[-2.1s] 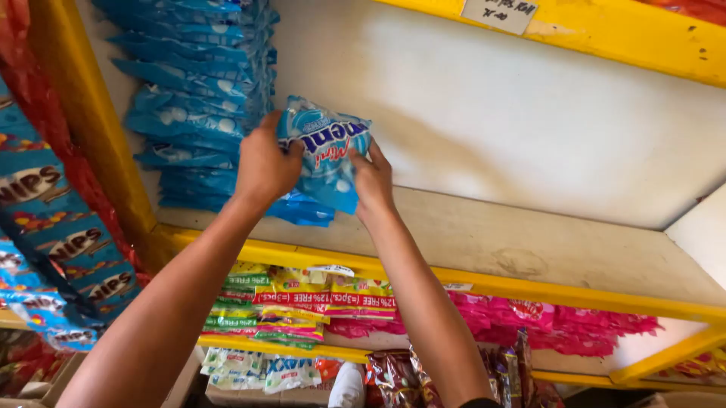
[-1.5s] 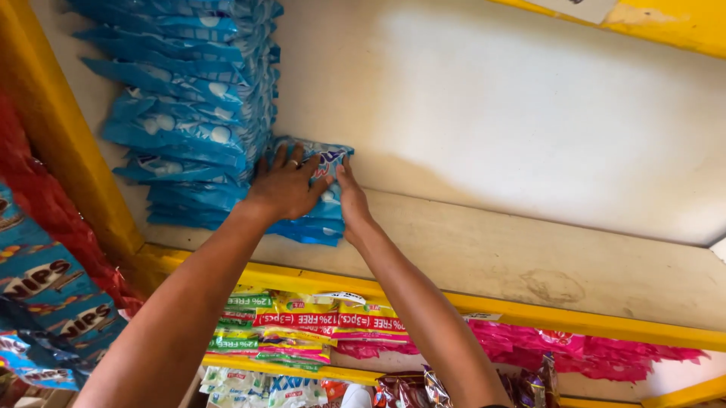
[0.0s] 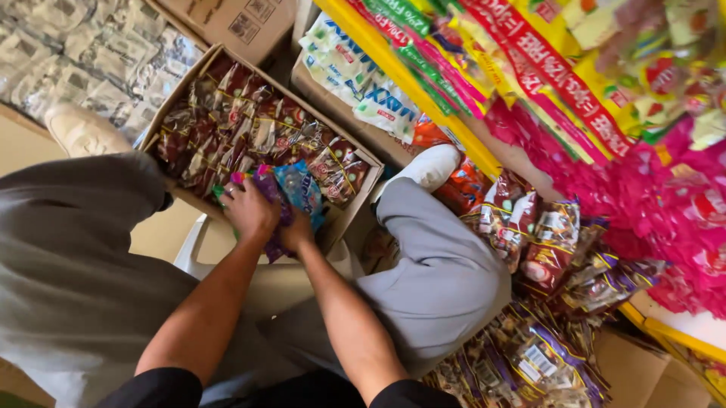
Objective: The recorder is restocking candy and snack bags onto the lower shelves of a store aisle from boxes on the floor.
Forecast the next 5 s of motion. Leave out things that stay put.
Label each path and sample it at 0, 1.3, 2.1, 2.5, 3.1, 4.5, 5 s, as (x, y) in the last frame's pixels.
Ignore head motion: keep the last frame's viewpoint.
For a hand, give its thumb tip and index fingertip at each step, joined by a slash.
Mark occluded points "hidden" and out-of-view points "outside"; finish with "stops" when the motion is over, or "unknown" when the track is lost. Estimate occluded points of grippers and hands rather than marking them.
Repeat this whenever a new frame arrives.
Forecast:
blue Mini Mentos bag: (301, 193) (266, 203) (211, 168) (222, 187) (227, 202) (214, 212) (217, 177)
bunch of purple and green candy bags: (261, 206) (139, 335) stops
left hand: (275, 199)/(245, 181) (261, 215)/(246, 144) (196, 179)/(205, 156) (210, 182)/(213, 171) (212, 199)/(218, 169) (179, 157)/(205, 171) (177, 160)/(200, 153)
right hand: (270, 223)/(288, 205) (298, 209)/(277, 185) (222, 185)/(219, 158) (237, 181)/(237, 152) (237, 197)/(240, 165) (230, 201)/(230, 187) (234, 201)/(238, 166)

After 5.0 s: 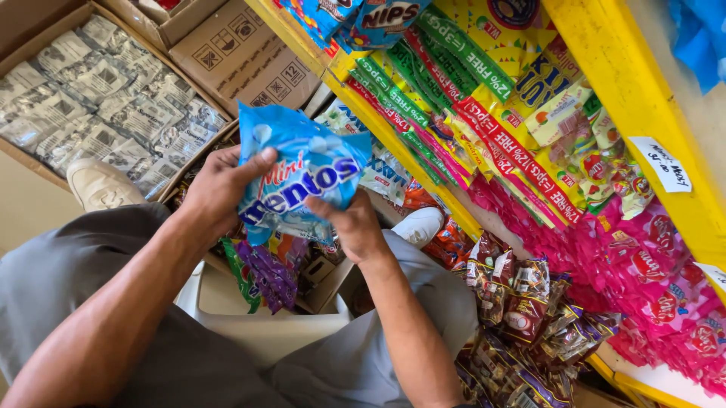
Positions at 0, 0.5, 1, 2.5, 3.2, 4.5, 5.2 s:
blue Mini Mentos bag: (299, 176) (300, 168) (286, 166) (281, 162) (297, 209) (296, 223) (292, 221)
left hand: (274, 158)/(284, 157) (289, 187)/(293, 164) (277, 171)/(281, 167) (239, 150)/(249, 126) (281, 194)/(289, 186) (300, 226)/(306, 202) (292, 198)/(294, 192)
right hand: (316, 194)/(315, 169) (315, 195)/(316, 171) (307, 213)/(306, 179) (330, 195)/(328, 182) (384, 185)/(327, 173) (312, 212)/(315, 193) (325, 201)/(321, 189)

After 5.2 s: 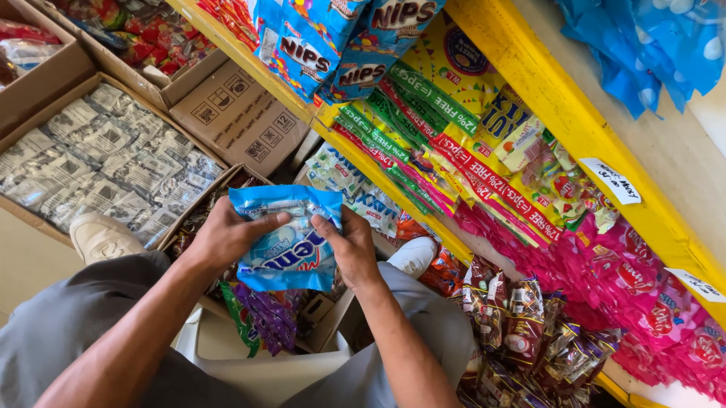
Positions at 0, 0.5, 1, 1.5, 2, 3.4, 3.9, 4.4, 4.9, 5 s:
blue Mini Mentos bag: (287, 239) (291, 227) (297, 227) (299, 227) (306, 232) (666, 40) (715, 26) (708, 18) (718, 39) (718, 39)
left hand: (286, 218)/(289, 213) (290, 236)/(296, 215) (285, 222)/(288, 215) (282, 215)/(291, 215) (295, 250)/(298, 219) (691, 41)/outside (713, 98)/outside (657, 71)/(717, 3) (600, 87)/(655, 46) (537, 127)/(577, 85)
right hand: (316, 218)/(312, 209) (307, 229)/(308, 210) (311, 224)/(313, 205) (347, 201)/(330, 189) (321, 224)/(323, 201) (718, 16)/(661, 7) outside/(665, 1) (722, 29)/(670, 26) (651, 98)/(695, 85) (585, 129)/(642, 107)

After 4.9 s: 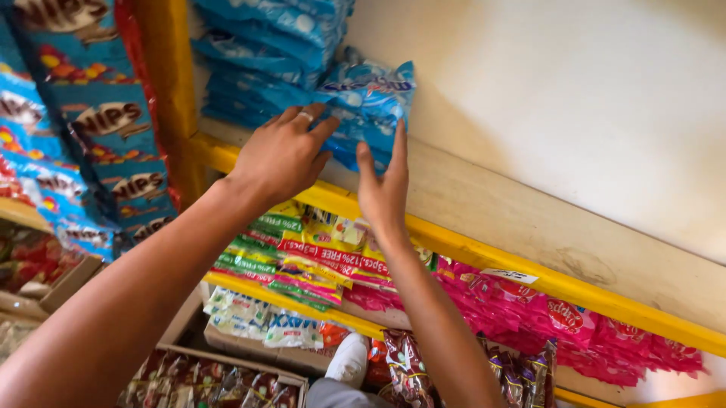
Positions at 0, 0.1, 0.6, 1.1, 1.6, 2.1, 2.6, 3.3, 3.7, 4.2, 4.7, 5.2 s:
rainbow Mini Mentos bag: hidden hidden (235, 388) (235, 388) (252, 368) (236, 370) (152, 367) (163, 376) (170, 388) (159, 395) (163, 399) (154, 389)
bunch of purple and green candy bags: outside outside outside outside (214, 405) outside stops
left hand: (323, 157)/(333, 120) (296, 203)/(300, 165) (215, 361)/(212, 355) outside (232, 397)/(213, 398) (197, 358)/(178, 359) (129, 353)/(140, 343) (127, 357)/(150, 349) (143, 380)/(155, 365) (141, 367)/(154, 371) (141, 367)/(159, 372) (129, 359)/(148, 357)
right hand: (363, 146)/(396, 121) (328, 188)/(358, 156) (208, 361)/(207, 352) outside (253, 388)/(263, 384) (242, 368)/(248, 352) (177, 343)/(195, 315) (188, 334)/(191, 318) (194, 355)/(195, 338) (180, 352)/(181, 342) (187, 353)/(196, 349) (177, 356)/(183, 341)

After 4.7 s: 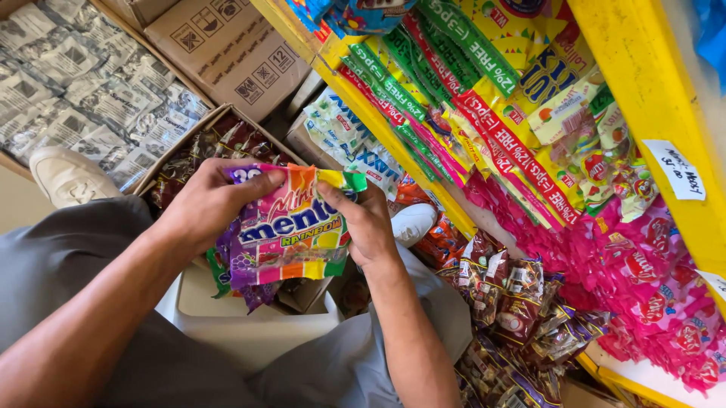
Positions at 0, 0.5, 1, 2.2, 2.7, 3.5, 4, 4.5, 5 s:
rainbow Mini Mentos bag: (289, 224) (283, 208) (304, 200) (301, 202) (312, 200) (333, 184) (309, 178) (287, 207) (328, 181)
left hand: (280, 177)/(288, 190) (268, 157)/(281, 165) (277, 177)/(291, 172) (293, 201)/(299, 192) (297, 219)/(302, 197) (299, 220)/(306, 206) (272, 183)/(279, 154) (248, 166)/(251, 152) (274, 171)/(296, 190)
right hand: (322, 188)/(328, 187) (322, 190)/(319, 169) (336, 187)/(335, 161) (351, 180)/(339, 165) (360, 178)/(356, 159) (392, 173)/(385, 156) (378, 182)/(364, 164) (353, 200)/(339, 186) (341, 192)/(346, 166)

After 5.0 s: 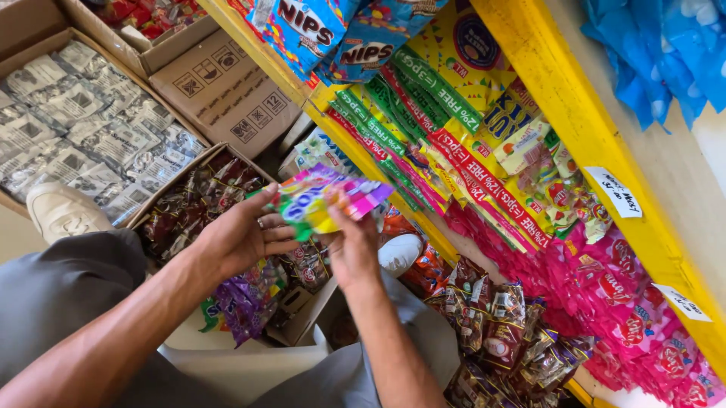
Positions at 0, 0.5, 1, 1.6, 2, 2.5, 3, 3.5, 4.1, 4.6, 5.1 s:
rainbow Mini Mentos bag: (323, 199) (274, 194) (291, 225) (300, 228) (389, 216) outside outside outside hidden hidden hidden
rainbow Mini Mentos bag: hidden hidden hidden hidden hidden hidden hidden hidden (358, 290) (238, 240) (252, 237)
left hand: (275, 191)/(294, 209) (243, 163)/(257, 156) (259, 173)/(283, 178) (279, 196)/(293, 192) (340, 227)/(336, 167) (669, 184)/outside outside outside (475, 139)/(498, 106) (240, 226)/(201, 217) (244, 208)/(244, 204)
right hand: (334, 207)/(339, 186) (378, 213)/(319, 193) (333, 218)/(322, 200) (343, 210)/(335, 199) (441, 212)/(428, 195) outside/(725, 115) outside outside (541, 128)/(570, 117) (287, 239)/(292, 209) (306, 213)/(322, 180)

